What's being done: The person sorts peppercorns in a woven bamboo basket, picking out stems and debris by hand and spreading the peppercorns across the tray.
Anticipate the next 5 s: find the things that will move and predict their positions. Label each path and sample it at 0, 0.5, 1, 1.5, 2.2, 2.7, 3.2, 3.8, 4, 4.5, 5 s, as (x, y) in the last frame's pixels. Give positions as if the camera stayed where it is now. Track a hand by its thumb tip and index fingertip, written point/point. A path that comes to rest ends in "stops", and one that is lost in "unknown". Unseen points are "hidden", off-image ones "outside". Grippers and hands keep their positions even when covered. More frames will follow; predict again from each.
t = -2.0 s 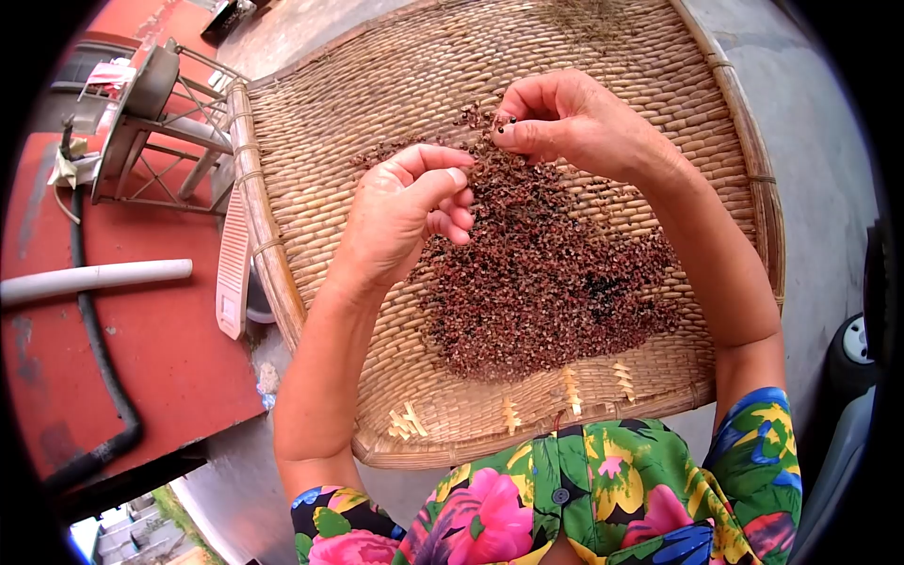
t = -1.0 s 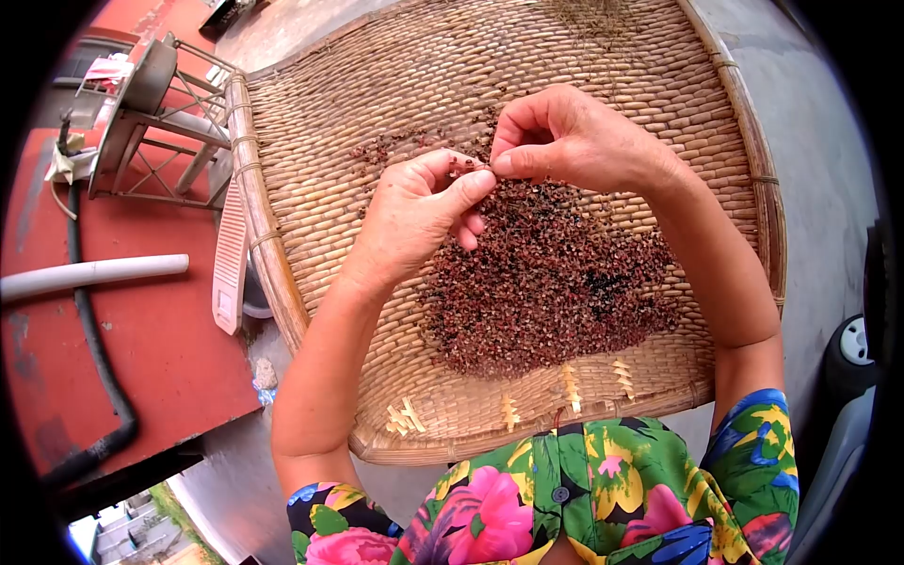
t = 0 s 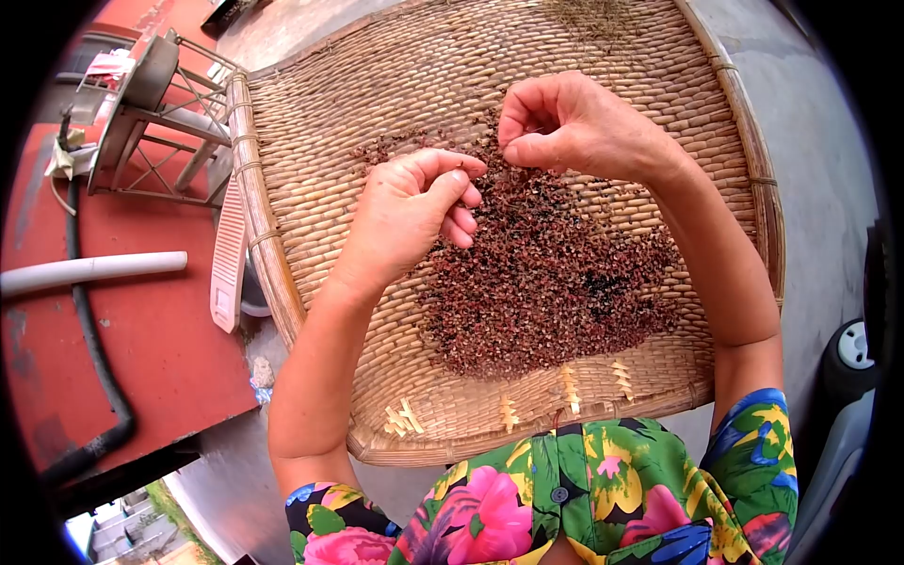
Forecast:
small peppercorn sprig with thin stem: (499, 153) (486, 146) (491, 145) (495, 142) (479, 135) (465, 142) (450, 133) (462, 137) (463, 136) (466, 140) (465, 143)
left hand: (461, 170)/(476, 171) (474, 164)/(487, 159) (463, 156)/(475, 151) (476, 156)/(478, 154) (447, 144)/(451, 136) (441, 138)/(451, 137) (419, 133)/(440, 136) (453, 150)/(466, 146) (453, 151)/(465, 146) (460, 154)/(473, 155) (447, 141)/(466, 148)
right hand: (514, 152)/(520, 149) (500, 153)/(491, 133) (505, 144)/(499, 130) (523, 144)/(516, 143) (477, 159)/(479, 147) (480, 148)/(495, 164) (482, 131)/(469, 124) (485, 138)/(478, 133) (488, 134)/(479, 137) (489, 133)/(486, 134) (481, 131)/(479, 138)

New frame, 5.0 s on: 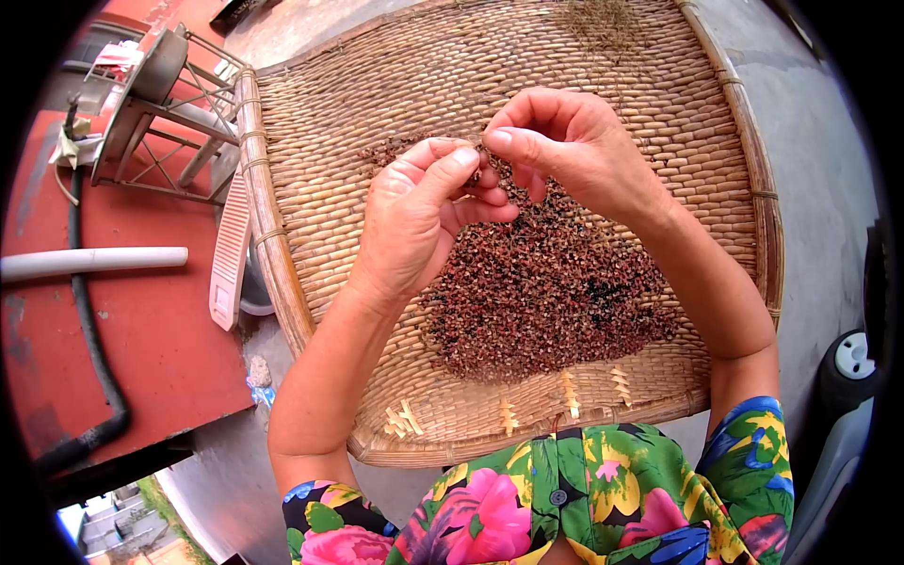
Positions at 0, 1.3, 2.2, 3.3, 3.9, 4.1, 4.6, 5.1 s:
left hand: (461, 145)/(479, 154) (468, 162)/(485, 185) (481, 154)/(492, 195) (482, 153)/(505, 158) (475, 158)/(479, 148) (475, 161)/(476, 157) (464, 145)/(478, 143) (518, 288)/(519, 281)
right hand: (496, 137)/(492, 144) (498, 135)/(495, 146) (492, 144)/(499, 159) (497, 136)/(488, 147) (498, 136)/(496, 148) (495, 141)/(496, 154) (501, 126)/(505, 145) outside

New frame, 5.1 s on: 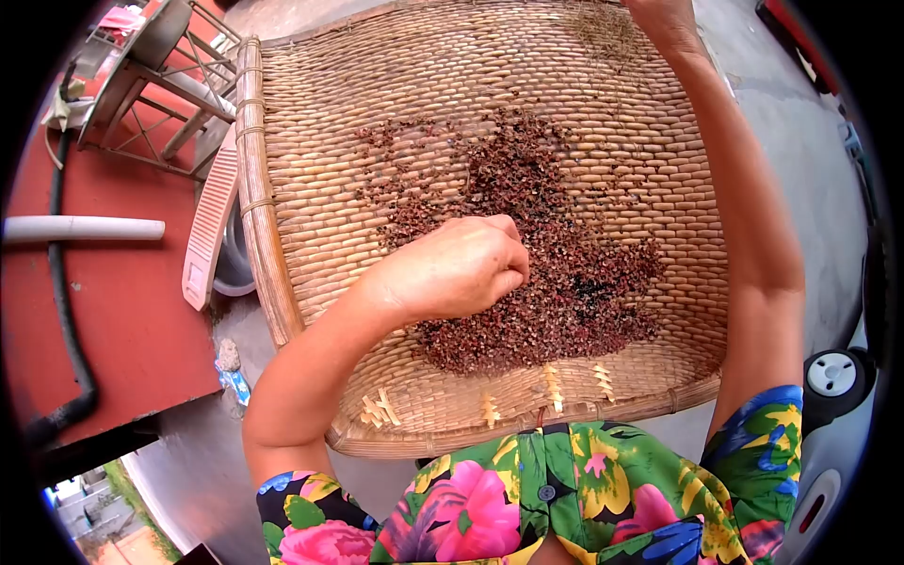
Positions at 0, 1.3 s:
left hand: (515, 274)/(515, 267) (449, 110)/(454, 89)
right hand: outside (492, 144)/(506, 165)

